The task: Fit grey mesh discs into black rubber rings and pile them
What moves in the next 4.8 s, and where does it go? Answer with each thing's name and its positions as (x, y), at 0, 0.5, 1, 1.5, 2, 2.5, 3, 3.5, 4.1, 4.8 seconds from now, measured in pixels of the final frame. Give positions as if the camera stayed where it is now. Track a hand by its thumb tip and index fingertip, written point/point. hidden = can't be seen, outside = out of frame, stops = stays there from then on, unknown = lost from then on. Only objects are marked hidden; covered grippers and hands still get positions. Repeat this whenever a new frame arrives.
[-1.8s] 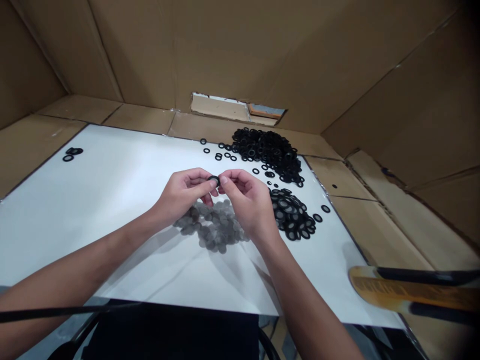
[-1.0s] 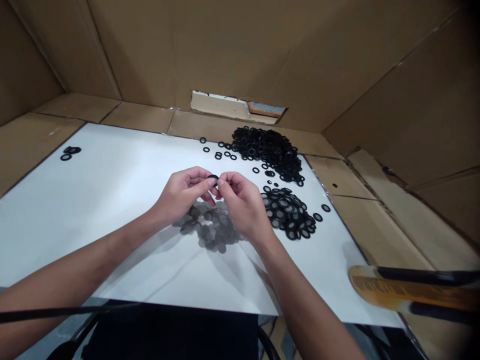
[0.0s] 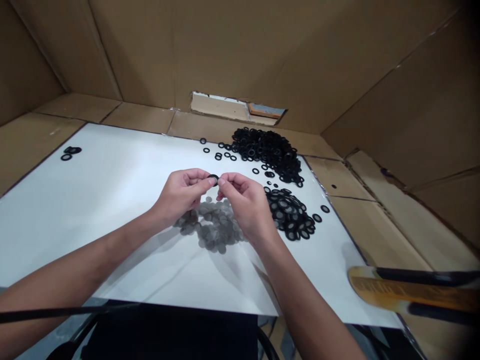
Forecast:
black rubber ring: (213, 180) (213, 180) (229, 177) hidden hidden hidden hidden hidden hidden hidden
grey mesh disc: (213, 181) (213, 181) (229, 177) hidden hidden hidden hidden hidden hidden hidden
black rubber ring: (256, 171) (256, 171) (256, 171) (256, 171) (245, 171) (208, 184) (205, 172) (201, 163) (210, 174) (213, 176)
grey mesh disc: hidden hidden hidden hidden hidden hidden hidden (215, 188) (216, 179) (214, 185)
left hand: (219, 179)/(212, 185) (219, 180)/(211, 186) (216, 178)/(213, 181) (203, 168)/(194, 192) (196, 166)/(195, 184) (212, 180)/(208, 179) (208, 171)/(206, 173) (204, 165)/(197, 169) (210, 181)/(206, 181) (213, 185)/(213, 190)
right hand: (218, 178)/(218, 185) (218, 179)/(218, 187) (240, 178)/(239, 183) (279, 174)/(276, 175) (256, 175)/(249, 171) (211, 181)/(210, 177) (231, 208)/(225, 209) (218, 195)/(213, 197) (217, 178)/(220, 181) (215, 183)/(217, 184)

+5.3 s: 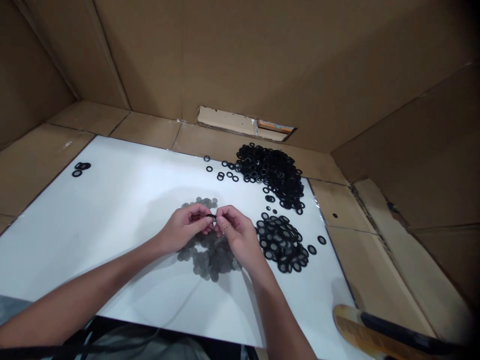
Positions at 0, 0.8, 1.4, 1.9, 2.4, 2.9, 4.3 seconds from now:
right hand: (215, 215)/(216, 220) (212, 216)/(212, 220) (212, 225)/(214, 225) (213, 220)/(214, 223) (213, 216)/(213, 222) (212, 220)/(215, 225) (214, 222)/(215, 226)

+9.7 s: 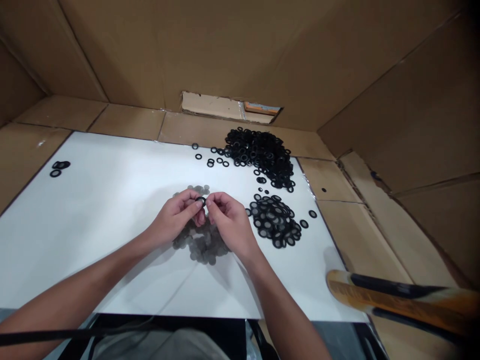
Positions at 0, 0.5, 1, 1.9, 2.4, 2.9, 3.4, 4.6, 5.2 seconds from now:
left hand: (205, 201)/(203, 207) (202, 198)/(201, 203) (202, 200)/(201, 204) (188, 200)/(198, 202) (204, 201)/(200, 199) (205, 200)/(201, 204) (202, 206)/(200, 210) (203, 201)/(203, 205) (205, 202)/(203, 206)

